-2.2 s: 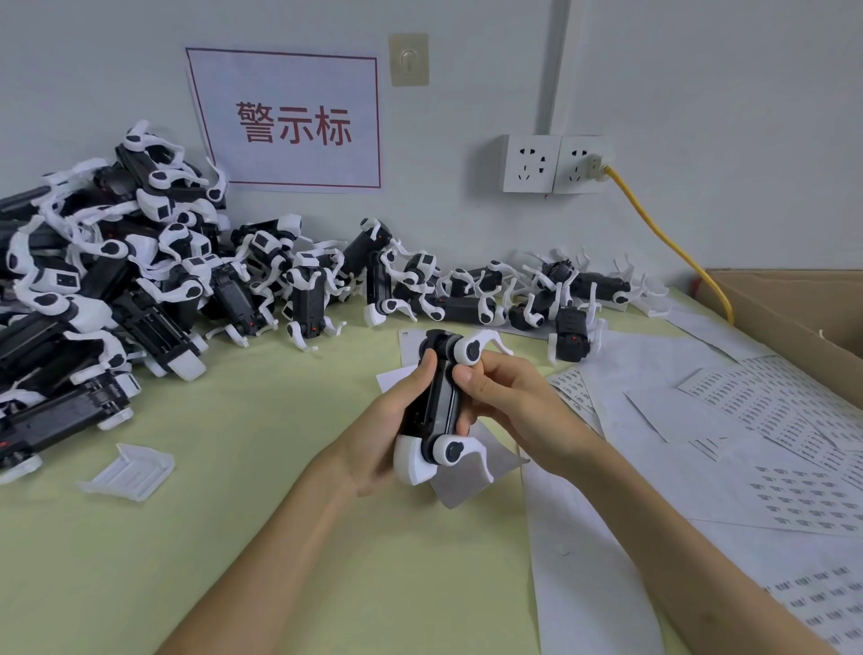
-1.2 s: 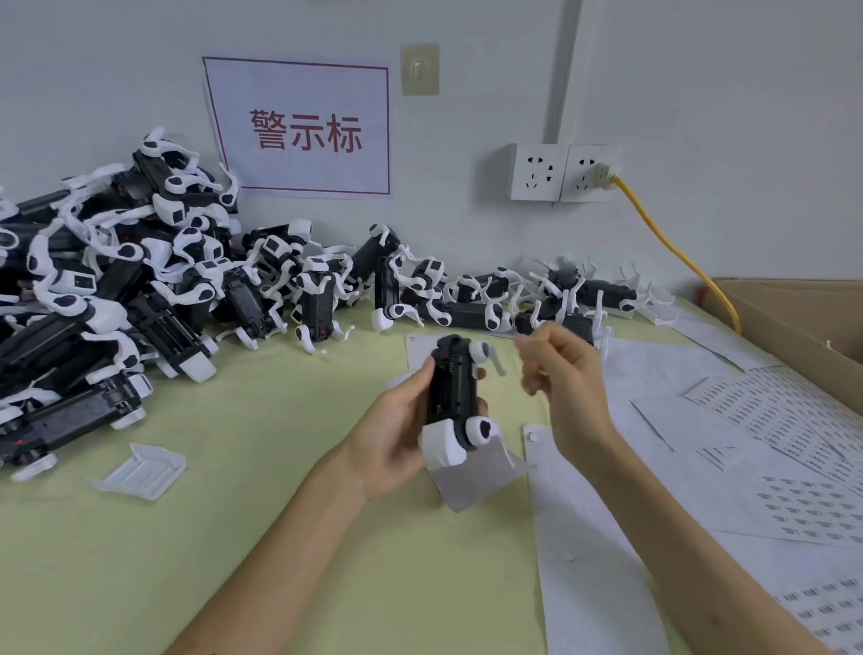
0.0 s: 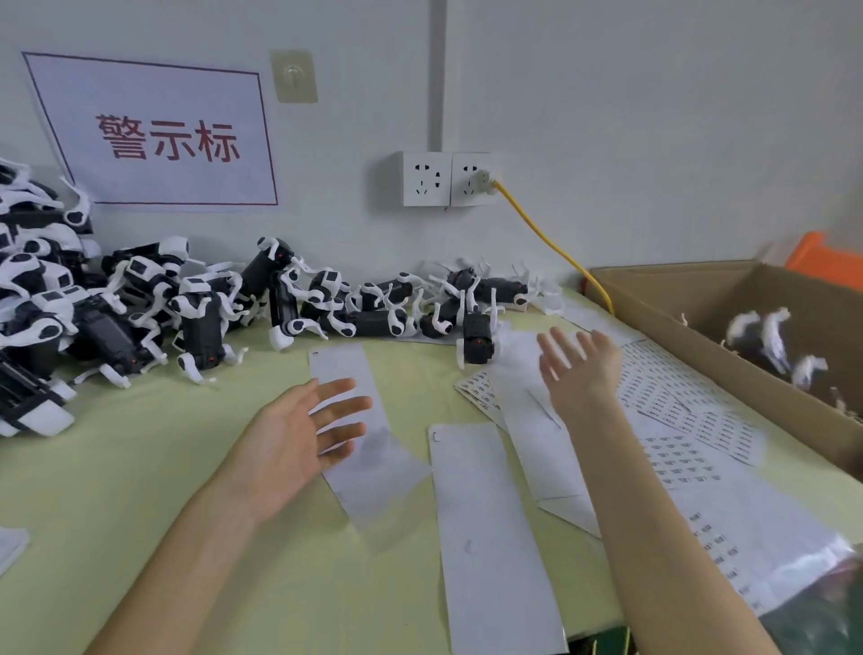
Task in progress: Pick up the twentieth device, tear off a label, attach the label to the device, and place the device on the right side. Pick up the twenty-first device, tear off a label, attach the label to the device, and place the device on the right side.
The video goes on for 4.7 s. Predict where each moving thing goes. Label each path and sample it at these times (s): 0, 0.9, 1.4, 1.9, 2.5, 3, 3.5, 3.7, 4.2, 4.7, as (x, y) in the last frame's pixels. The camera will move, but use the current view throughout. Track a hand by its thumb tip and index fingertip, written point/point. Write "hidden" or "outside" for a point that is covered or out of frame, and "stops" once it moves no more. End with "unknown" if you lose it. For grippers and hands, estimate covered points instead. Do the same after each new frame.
black and white robot dog device: (202, 331) (202, 331) (209, 326) (352, 353) (368, 362) (347, 379) (373, 395) (386, 404) (358, 381) (331, 363)
white label backing sheet: (374, 469) (340, 438) (344, 434) (326, 485) stops
left hand: (323, 380)/(359, 385) (262, 375)/(249, 334) (231, 312)/(227, 299) (272, 284)/(303, 286) (366, 397)/(383, 388) (334, 366)/(371, 375) (373, 378)/(384, 393) (383, 398)/(391, 404) (342, 363)/(379, 356) (320, 351)/(349, 366)
right hand: (587, 334)/(569, 330) (352, 457)/(345, 415) (354, 440)/(348, 416) (348, 400)/(356, 338) (379, 359)/(358, 363) (363, 387)/(347, 366) (362, 372)/(379, 389) (376, 366)/(398, 394) (380, 375)/(378, 384) (346, 416)/(352, 369)

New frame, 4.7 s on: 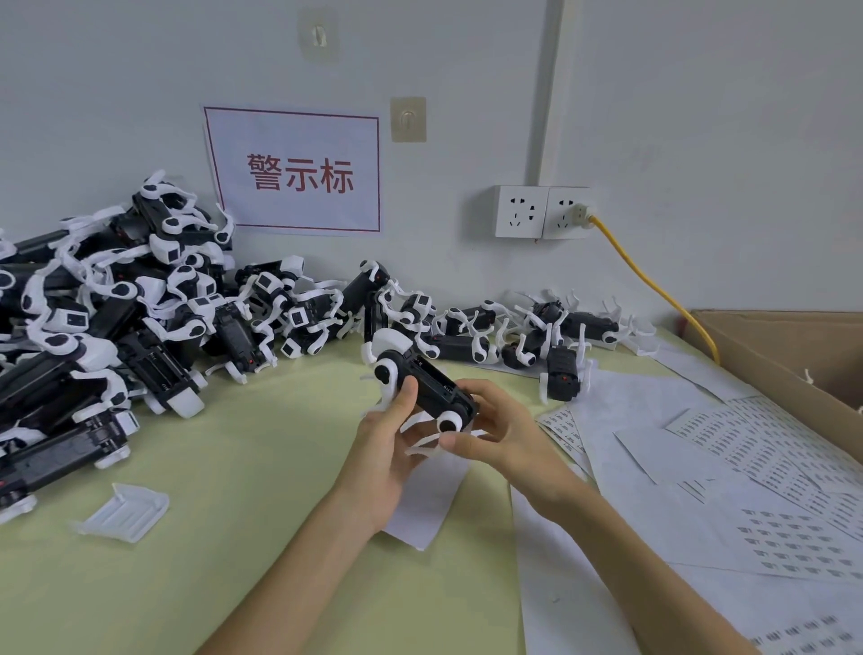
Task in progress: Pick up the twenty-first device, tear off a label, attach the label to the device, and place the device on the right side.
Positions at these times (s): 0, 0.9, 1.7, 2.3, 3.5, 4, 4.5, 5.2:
black and white robot dog device: (425, 385) (453, 413) (394, 387) (388, 403) (403, 424) (409, 428) (374, 416) (400, 425)
white label backing sheet: (427, 494) (427, 494) (435, 470) (423, 486) (455, 492) (452, 497) (444, 484) (454, 476)
left hand: (419, 374)/(440, 390) (444, 400)/(490, 437) (395, 379)/(431, 385) (413, 392)/(426, 408) (446, 422)/(442, 415) (448, 428)/(448, 419) (400, 387)/(420, 406) (428, 405)/(463, 396)
right hand: (438, 438)/(444, 393) (496, 379)/(470, 388) (461, 432)/(480, 390) (447, 424)/(442, 415) (448, 442)/(443, 388) (448, 474)/(431, 394) (463, 415)/(468, 398) (456, 418)/(465, 404)

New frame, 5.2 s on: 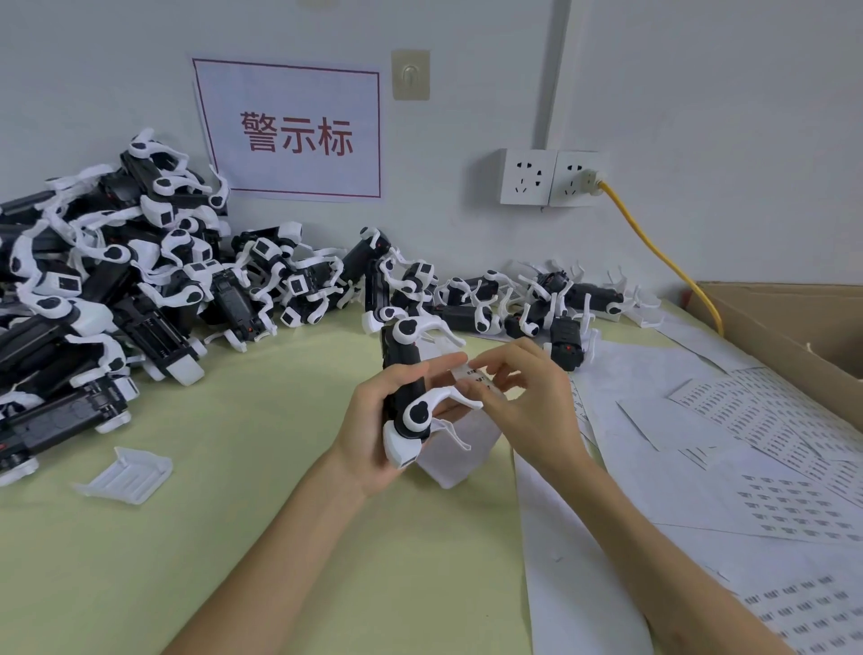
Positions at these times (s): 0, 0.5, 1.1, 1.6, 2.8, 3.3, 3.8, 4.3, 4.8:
black and white robot dog device: (405, 389) (414, 397) (423, 406) (422, 404) (401, 385) stops
white label backing sheet: (460, 439) (458, 427) (466, 411) (471, 411) (459, 375) stops
left hand: (433, 370)/(469, 362) (446, 385)/(473, 373) (462, 401)/(479, 378) (459, 405)/(478, 383) (436, 381)/(462, 354) (426, 376)/(454, 354) (432, 379)/(456, 354) (429, 373)/(462, 349) (424, 373)/(452, 349)
right hand: (460, 384)/(470, 371) (471, 385)/(462, 393) (481, 385)/(481, 400) (483, 385)/(475, 393) (475, 374)/(475, 371) (473, 378)/(481, 376) (474, 379)/(481, 380) (477, 374)/(482, 371) (477, 373)/(480, 363)

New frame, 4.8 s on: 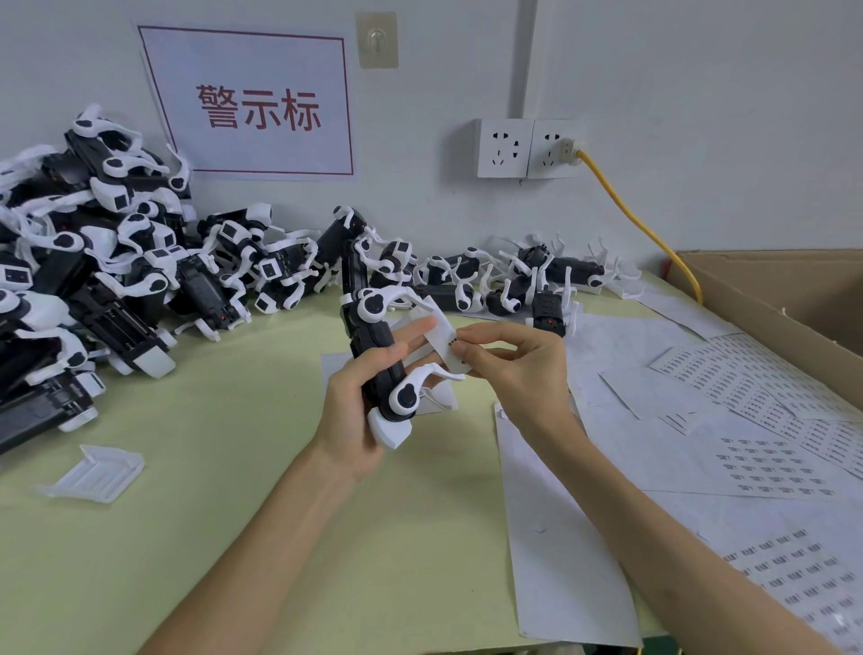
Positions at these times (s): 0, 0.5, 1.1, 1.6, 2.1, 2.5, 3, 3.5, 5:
black and white robot dog device: (378, 365) (387, 370) (386, 372) (385, 370) (399, 377) (396, 373) (416, 380) stops
white label backing sheet: (431, 348) (437, 353) (439, 377) stops
small warning label: hidden (457, 341) (458, 343) (459, 335) (460, 339) (446, 343) (440, 352) stops
left hand: (401, 352)/(430, 327) (414, 353)/(428, 323) (417, 361)/(435, 332) (411, 360)/(436, 338) (438, 367)/(445, 353) (376, 316)/(416, 357) (391, 327)/(437, 335) (396, 332)/(430, 337) (400, 335)/(432, 336)
right hand: (456, 350)/(459, 339) (462, 340)/(468, 337) (457, 346)/(472, 307) (460, 339)/(459, 343) (464, 346)/(467, 352) (450, 352)/(452, 359) (441, 352)/(443, 366) stops

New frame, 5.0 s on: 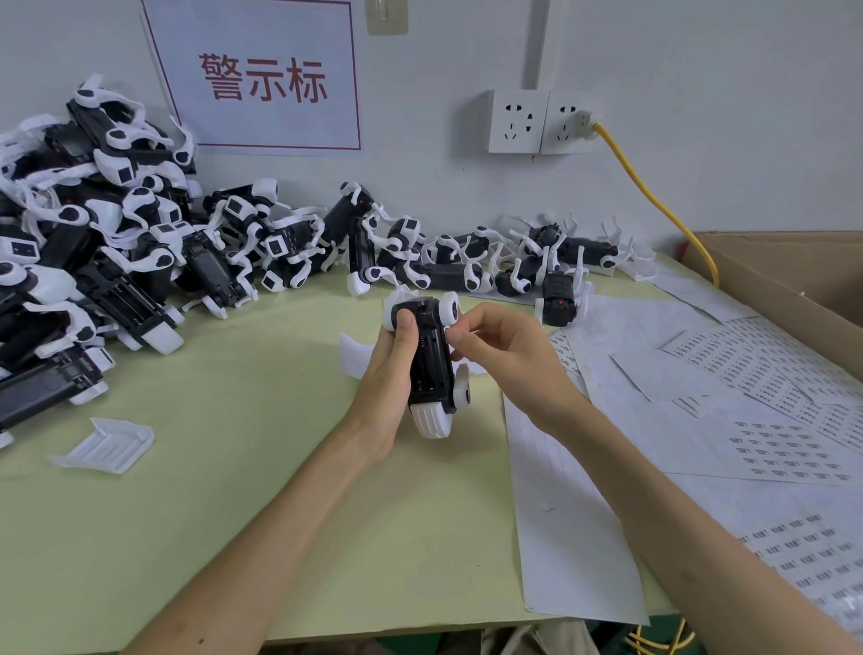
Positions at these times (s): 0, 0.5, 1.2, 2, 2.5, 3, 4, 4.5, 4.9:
black and white robot dog device: (429, 362) (429, 363) (405, 359) (419, 372) (416, 372) (420, 370) (422, 376) (427, 346) (533, 284)
small warning label: (446, 334) (447, 334) (415, 328) (435, 345) (433, 343) (438, 344) hidden hidden hidden
left hand: (408, 311)/(440, 314) (409, 306)/(437, 311) (378, 294)/(440, 318) (399, 304)/(468, 324) (398, 307)/(468, 325) (404, 301)/(471, 318) (430, 331)/(465, 355) (381, 320)/(400, 316) (361, 312)/(378, 309)
right hand: (448, 335)/(452, 345) (446, 337)/(453, 349) (447, 335)/(444, 340) (441, 343)/(450, 350) (435, 349)/(440, 343) (442, 335)/(437, 335) (454, 352)/(428, 330) (448, 355)/(435, 357) (542, 298)/(532, 296)

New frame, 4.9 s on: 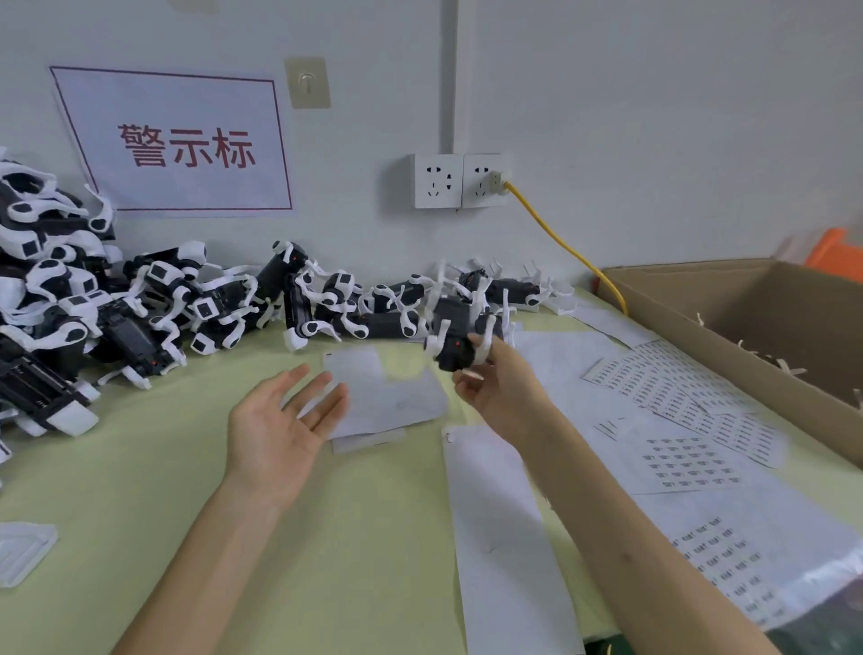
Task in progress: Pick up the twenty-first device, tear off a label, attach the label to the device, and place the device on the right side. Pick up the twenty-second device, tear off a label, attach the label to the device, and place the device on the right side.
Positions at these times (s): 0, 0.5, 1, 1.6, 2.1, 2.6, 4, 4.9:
black and white robot dog device: hidden hidden hidden hidden (41, 340) (132, 350) (401, 347) (401, 413)
left hand: (295, 373)/(314, 367) (308, 373)/(333, 373) (319, 370)/(325, 357) (106, 336)/(30, 259) (97, 369)/(90, 315) (178, 386)/(180, 328) (371, 384)/(380, 370) (421, 425)/(407, 427)
right hand: (471, 343)/(462, 342) (536, 343)/(542, 321) (438, 389)/(428, 353) (400, 430)/(383, 411) (400, 432)/(381, 417) (398, 430)/(380, 415) (417, 365)/(396, 349) (393, 374)/(428, 395)

